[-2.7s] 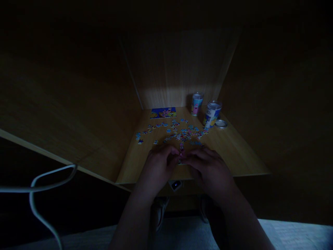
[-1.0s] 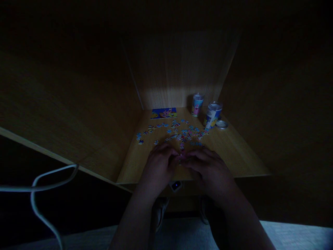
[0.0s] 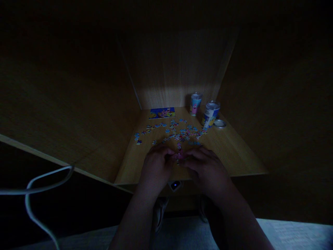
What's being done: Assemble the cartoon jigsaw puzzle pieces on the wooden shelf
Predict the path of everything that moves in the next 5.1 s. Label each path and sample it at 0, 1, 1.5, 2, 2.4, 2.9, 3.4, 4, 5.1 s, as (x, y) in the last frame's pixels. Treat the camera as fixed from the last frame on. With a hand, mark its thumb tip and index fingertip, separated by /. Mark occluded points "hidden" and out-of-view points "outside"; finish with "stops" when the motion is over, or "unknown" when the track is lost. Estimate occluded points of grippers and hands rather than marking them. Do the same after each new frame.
joined pink and green puzzle section: (178, 162) (179, 163) (182, 163) (182, 163) (185, 162) stops
pink puzzle piece: (180, 156) (178, 153) (177, 152) (185, 157) (194, 152) (192, 152) (188, 157) (187, 160) (187, 160)
left hand: (175, 156)/(177, 159) (175, 152)/(176, 156) (176, 150)/(177, 148) (183, 156)/(184, 157) (178, 158)/(188, 160) (178, 165)/(188, 170) (174, 165)/(186, 168) stops
right hand: (189, 165)/(179, 165) (189, 166)/(181, 166) (187, 160)/(184, 159) (187, 161)/(185, 162) (196, 157)/(197, 159) (194, 155)/(193, 154) (192, 159)/(187, 159) (191, 161)/(187, 161) (192, 161)/(189, 163)

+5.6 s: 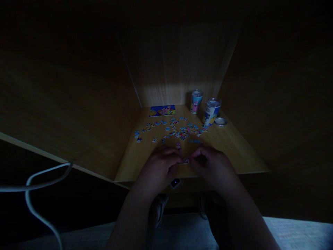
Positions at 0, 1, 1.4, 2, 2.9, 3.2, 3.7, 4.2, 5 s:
pink puzzle piece: (188, 159) (189, 160) (192, 157) (192, 153) (188, 155) (187, 156) (186, 156) stops
right hand: (192, 160)/(192, 162) (191, 162)/(192, 164) (195, 156)/(190, 153) (194, 155)/(191, 152) (191, 156)/(191, 159) (192, 158)/(190, 160) (190, 156)/(188, 158) (189, 157)/(186, 159) (192, 155)/(188, 157)

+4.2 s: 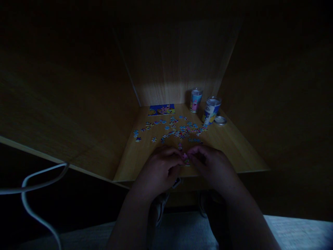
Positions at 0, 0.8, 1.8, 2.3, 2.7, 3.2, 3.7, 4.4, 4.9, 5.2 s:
left hand: (177, 164)/(188, 168) (176, 164)/(187, 168) (171, 154)/(177, 153) (182, 159)/(184, 156) stops
right hand: (189, 156)/(186, 158) (192, 154)/(188, 156) (216, 146)/(211, 143) (210, 145)/(208, 143) (203, 145)/(206, 143) (198, 147)/(195, 135) (199, 146)/(198, 135) (201, 145)/(201, 137) (207, 144)/(204, 142) (206, 143)/(206, 143)

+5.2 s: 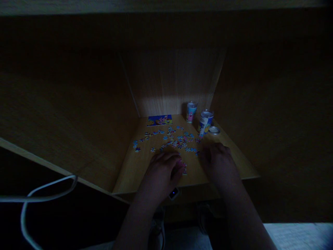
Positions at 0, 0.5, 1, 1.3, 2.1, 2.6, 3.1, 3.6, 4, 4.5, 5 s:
left hand: (182, 167)/(183, 165) (182, 167)/(184, 166) (182, 168)/(183, 165) (182, 167)/(183, 165) (181, 167)/(183, 164) (180, 167)/(181, 161) (181, 167)/(182, 163) (181, 167)/(182, 166) (179, 165)/(181, 163) (178, 166)/(179, 153) (178, 165)/(177, 149)
right hand: (203, 152)/(203, 152) (203, 152)/(203, 152) (201, 153)/(201, 150) (200, 153)/(200, 152) (199, 156)/(197, 154) (198, 155)/(197, 154) (201, 152)/(202, 150) (203, 152)/(203, 149) (204, 151)/(202, 150) (204, 152)/(201, 148) (195, 153)/(197, 139)

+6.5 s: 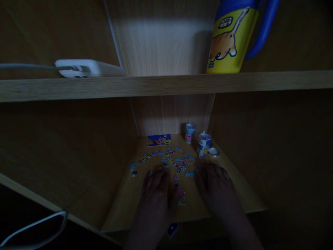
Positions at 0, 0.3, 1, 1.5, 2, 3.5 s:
left hand: (177, 189)/(172, 175) (177, 189)/(172, 175) (176, 188)/(172, 175) (156, 192)/(167, 177) (166, 191)/(178, 191) (166, 186)/(173, 178)
right hand: (200, 175)/(203, 168) (203, 175)/(204, 167) (210, 178)/(206, 167) (204, 175)/(201, 169) stops

